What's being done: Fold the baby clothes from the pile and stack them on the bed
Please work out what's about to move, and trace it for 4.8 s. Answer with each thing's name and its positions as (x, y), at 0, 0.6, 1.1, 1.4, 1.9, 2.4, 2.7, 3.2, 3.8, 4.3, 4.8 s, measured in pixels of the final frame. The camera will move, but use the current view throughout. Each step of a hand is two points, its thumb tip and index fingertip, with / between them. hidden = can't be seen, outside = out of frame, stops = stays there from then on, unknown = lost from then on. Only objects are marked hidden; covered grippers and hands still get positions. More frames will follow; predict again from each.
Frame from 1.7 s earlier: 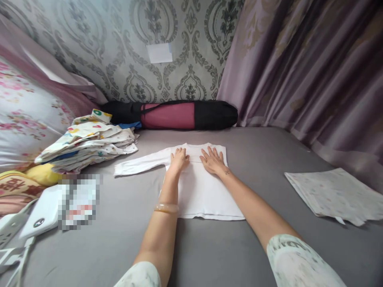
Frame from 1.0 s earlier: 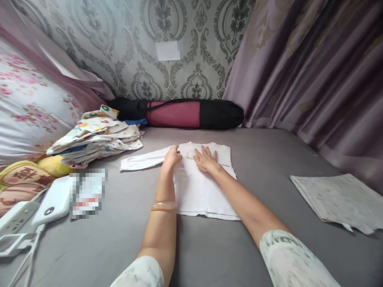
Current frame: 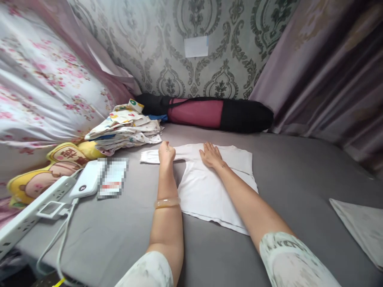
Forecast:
left hand: (168, 145)/(169, 142) (150, 154)/(142, 155) (150, 152)/(146, 151) (150, 141)/(148, 139) (157, 126)/(157, 122) (171, 125)/(167, 127) (161, 124)/(157, 126) (168, 123)/(164, 127) (208, 138)/(209, 136) (190, 148)/(190, 138) (197, 155)/(197, 146)

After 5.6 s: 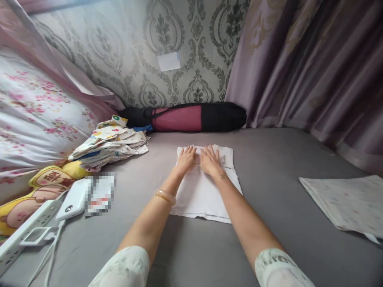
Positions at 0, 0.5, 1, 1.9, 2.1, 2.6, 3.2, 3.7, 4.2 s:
left hand: (195, 155)/(195, 149) (199, 157)/(195, 152) (195, 154)/(186, 151) (197, 156)/(194, 149) (197, 156)/(193, 149) (197, 166)/(198, 157) (189, 188)/(191, 174) (202, 210)/(202, 188) (172, 218)/(176, 209)
right hand: (203, 156)/(203, 149) (201, 160)/(200, 153) (204, 157)/(208, 151) (211, 153)/(213, 147) (212, 153)/(213, 148) (209, 165)/(206, 158) (214, 188)/(209, 176) (205, 215)/(196, 199) (236, 225)/(227, 212)

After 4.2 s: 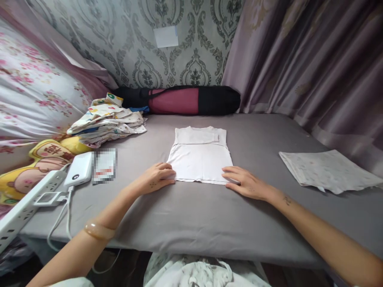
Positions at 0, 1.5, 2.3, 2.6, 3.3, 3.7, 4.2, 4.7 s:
white long-sleeved baby shirt: (200, 155) (201, 143) (202, 140) stops
left hand: (174, 181)/(177, 176) (176, 138)/(175, 137) (179, 129)/(179, 128) (179, 130)/(179, 129) (176, 147)/(172, 148) (176, 146)/(172, 149) (174, 141)/(171, 141) (199, 137)/(197, 131)
right hand: (227, 184)/(220, 177) (230, 139)/(227, 138) (226, 133)/(224, 130) (225, 134)/(225, 132) (223, 150)/(227, 150) (225, 151)/(227, 152) (227, 146)/(228, 146) (201, 138)/(199, 131)

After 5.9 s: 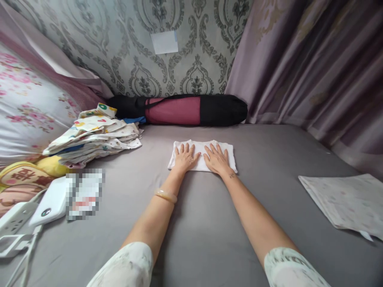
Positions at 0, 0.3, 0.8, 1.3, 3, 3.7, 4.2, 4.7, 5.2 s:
left hand: (199, 153)/(193, 145) (193, 150)/(185, 144) (187, 148)/(180, 143) (187, 148)/(179, 143) (172, 135)/(176, 137) (164, 137)/(168, 141) (162, 139)/(167, 142) (157, 139)/(161, 140) (171, 136)/(174, 136)
right hand: (205, 154)/(205, 147) (211, 153)/(211, 145) (219, 149)/(223, 143) (220, 150)/(223, 144) (203, 153)/(204, 145) (190, 153)/(192, 146) (183, 153)/(186, 146) (168, 152)/(172, 145) (180, 149)/(182, 140)

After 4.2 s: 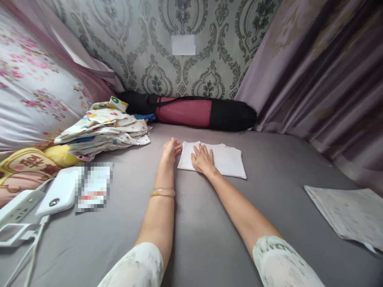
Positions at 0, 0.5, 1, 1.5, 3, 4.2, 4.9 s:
white long-sleeved baby shirt: (211, 159) (211, 159) (211, 159) (211, 159) (211, 159) (218, 143) (215, 182)
left hand: (173, 138)/(177, 141) (167, 137)/(171, 138) (183, 136)/(185, 136) (204, 154)/(206, 148) (193, 147)/(192, 148) unknown
right hand: (192, 153)/(194, 146) (178, 151)/(181, 144) (191, 149)/(191, 141) (206, 155)/(205, 148) (227, 150)/(225, 148) (250, 142)/(245, 139) (252, 198)/(240, 196)

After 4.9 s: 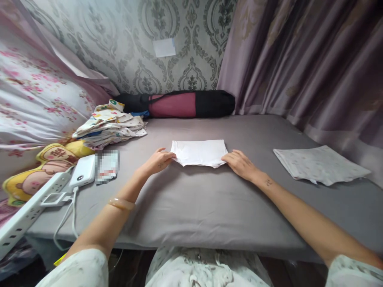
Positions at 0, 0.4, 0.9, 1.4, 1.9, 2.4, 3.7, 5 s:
left hand: (172, 159)/(177, 159) (170, 164)/(177, 164) (196, 151)/(196, 144) (196, 151)/(194, 146) (193, 150)/(189, 146) (186, 150)/(182, 145) (191, 156)/(186, 147) (178, 156)/(177, 149)
right hand: (229, 161)/(221, 162) (230, 166)/(221, 165) (198, 153)/(195, 144) (200, 152)/(198, 145) (205, 150)/(205, 144) (212, 148)/(215, 143) (209, 149)/(209, 142) (188, 153)/(190, 146)

